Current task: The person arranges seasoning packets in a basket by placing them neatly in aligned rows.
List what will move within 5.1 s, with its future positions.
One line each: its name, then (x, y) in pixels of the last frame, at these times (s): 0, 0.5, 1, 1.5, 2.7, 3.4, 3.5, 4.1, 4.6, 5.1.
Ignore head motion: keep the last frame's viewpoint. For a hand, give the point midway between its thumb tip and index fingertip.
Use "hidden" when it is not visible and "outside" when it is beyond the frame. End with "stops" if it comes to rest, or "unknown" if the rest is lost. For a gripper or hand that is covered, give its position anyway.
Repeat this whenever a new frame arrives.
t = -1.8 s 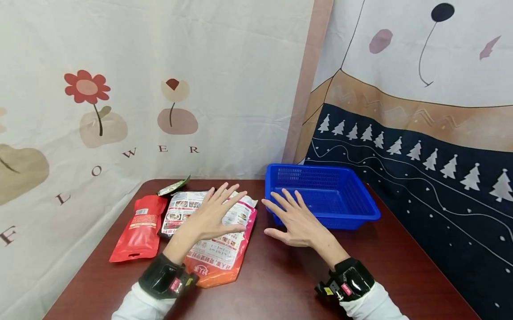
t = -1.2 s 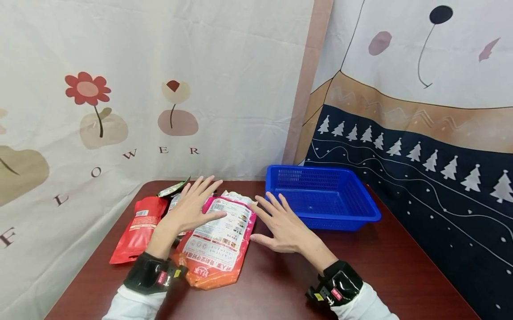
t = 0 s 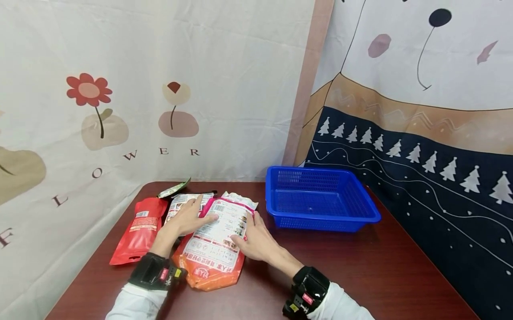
orange and red seasoning packet: (218, 242) (219, 242) (218, 242) (218, 242) (225, 209) (263, 190) (263, 189) (267, 185) (276, 195) (279, 211)
left hand: (209, 207) (213, 215) (212, 216) (208, 216) (209, 183) (243, 171) (244, 172) (248, 174) (249, 174) (266, 193)
right hand: (241, 226) (245, 221) (242, 225) (246, 226) (255, 195) (294, 176) (295, 176) (300, 172) (303, 174) (290, 190)

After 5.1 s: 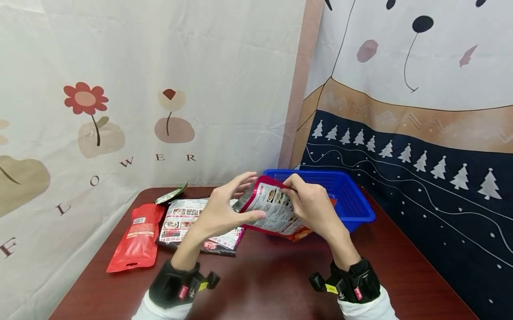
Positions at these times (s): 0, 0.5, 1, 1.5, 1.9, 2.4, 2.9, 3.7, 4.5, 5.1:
orange and red seasoning packet: (275, 210) (278, 212) (278, 212) (271, 204) (263, 187) (250, 162) (255, 155) (263, 158) (276, 157) (280, 172)
left hand: (263, 194) (266, 205) (265, 206) (255, 201) (239, 187) (221, 170) (226, 170) unknown
right hand: (285, 191) (283, 194) (282, 194) (281, 182) (297, 166) (321, 155) (310, 156) (294, 165) (306, 161) (305, 167)

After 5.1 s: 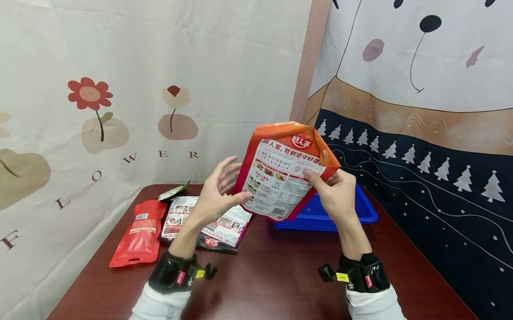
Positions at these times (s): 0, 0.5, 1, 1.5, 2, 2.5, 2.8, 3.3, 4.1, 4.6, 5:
orange and red seasoning packet: (284, 171) (279, 182) (280, 180) (280, 178) (267, 160) (270, 160) (278, 165) (282, 167) (285, 165) (286, 162) (290, 160)
left hand: (245, 174) (264, 201) (266, 204) (266, 201) (258, 183) (252, 178) (249, 180) (262, 184) (272, 188) (276, 192) (284, 200)
right hand: (309, 167) (304, 173) (307, 172) (307, 170) (311, 160) (289, 169) (279, 174) (279, 178) (304, 165) (307, 165) (309, 163)

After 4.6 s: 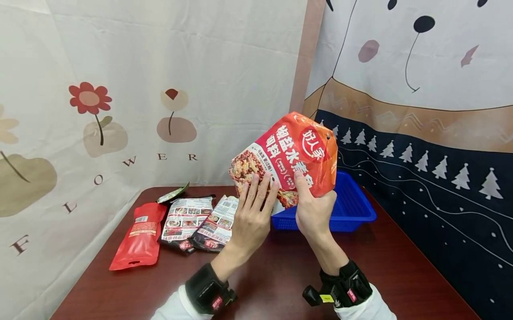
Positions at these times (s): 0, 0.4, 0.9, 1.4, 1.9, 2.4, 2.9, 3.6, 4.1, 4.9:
orange and red seasoning packet: (285, 163) (288, 160) (305, 158) (335, 150) (338, 150) (337, 152) (343, 157) (347, 171) (341, 177) (336, 182)
blue plastic basket: (337, 203) (337, 203) (337, 203) (337, 203) (315, 205) (313, 207) (308, 204) stops
left hand: (275, 192) (283, 201) (287, 206) (288, 211) (287, 220) (284, 222) (282, 226) stops
right hand: (304, 165) (307, 163) (327, 155) (357, 148) (358, 148) (358, 149) (360, 150) (361, 164) (352, 172) (348, 180)

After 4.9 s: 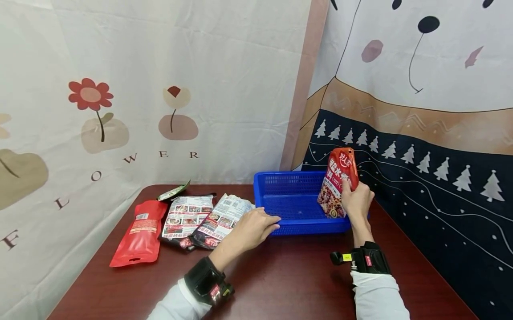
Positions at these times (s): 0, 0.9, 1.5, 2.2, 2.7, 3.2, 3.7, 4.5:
black and white seasoning packet with magenta edge: (222, 222) (222, 222) (222, 222) (222, 222) (222, 222) (222, 222) (225, 222) (230, 229)
left hand: (282, 225) (282, 225) (283, 221) (232, 186) (208, 183) (212, 191) (221, 200) (222, 218)
right hand: (349, 180) (358, 166) (351, 155) (300, 167) (248, 186) (219, 209) (233, 215) (240, 215)

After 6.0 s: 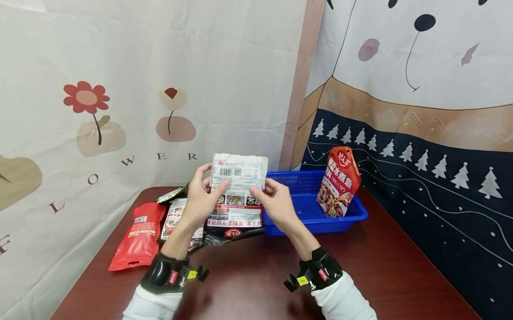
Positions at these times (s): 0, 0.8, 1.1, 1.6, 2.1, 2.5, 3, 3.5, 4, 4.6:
black and white seasoning packet with magenta edge: (237, 196) (249, 193) (255, 192) (267, 214) (265, 216) (266, 216) (264, 208) (254, 181) (254, 163) (263, 167)
left hand: (222, 172) (233, 172) (237, 176) (255, 204) (257, 214) (257, 214) (251, 205) (237, 186) (233, 177) (242, 182)
right hand: (251, 184) (263, 178) (271, 180) (270, 202) (267, 206) (267, 204) (272, 190) (305, 157) (293, 159) (276, 168)

